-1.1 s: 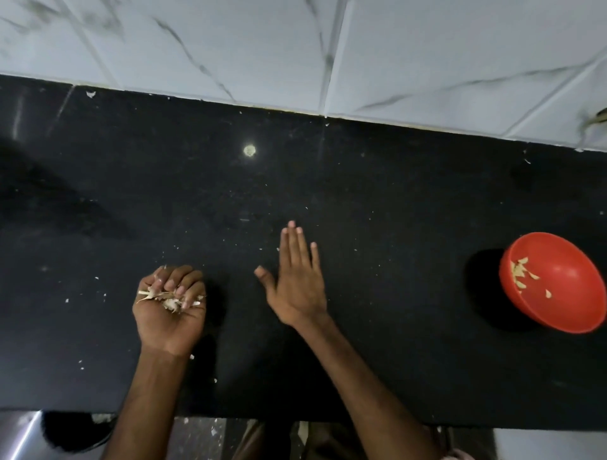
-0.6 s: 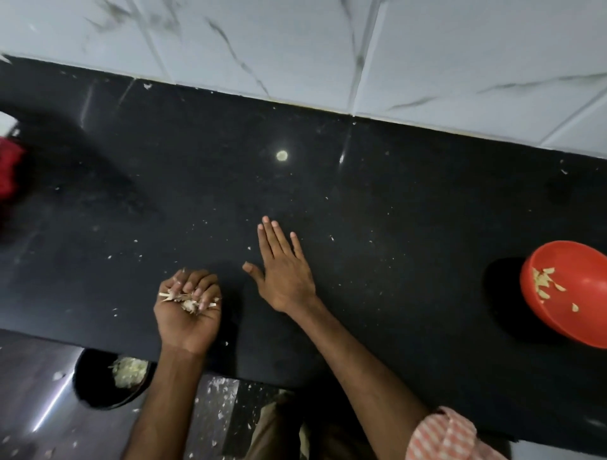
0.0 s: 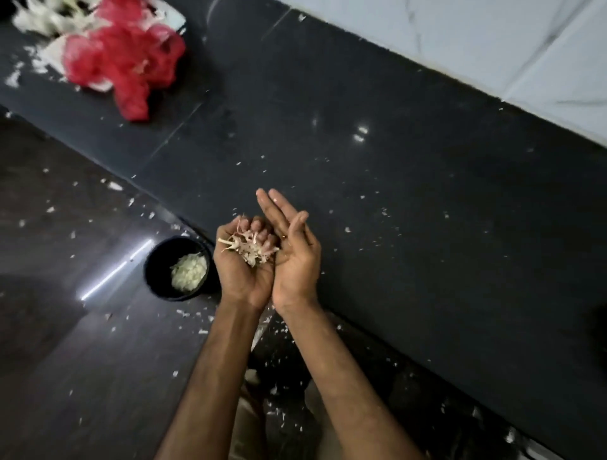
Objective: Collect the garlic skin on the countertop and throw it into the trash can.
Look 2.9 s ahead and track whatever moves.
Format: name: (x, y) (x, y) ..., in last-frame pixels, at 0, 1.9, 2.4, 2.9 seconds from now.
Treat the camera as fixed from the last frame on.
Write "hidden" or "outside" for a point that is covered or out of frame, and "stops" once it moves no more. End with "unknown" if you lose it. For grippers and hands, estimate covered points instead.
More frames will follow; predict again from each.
handful of papery garlic skins: (249, 248) (165, 265) stops

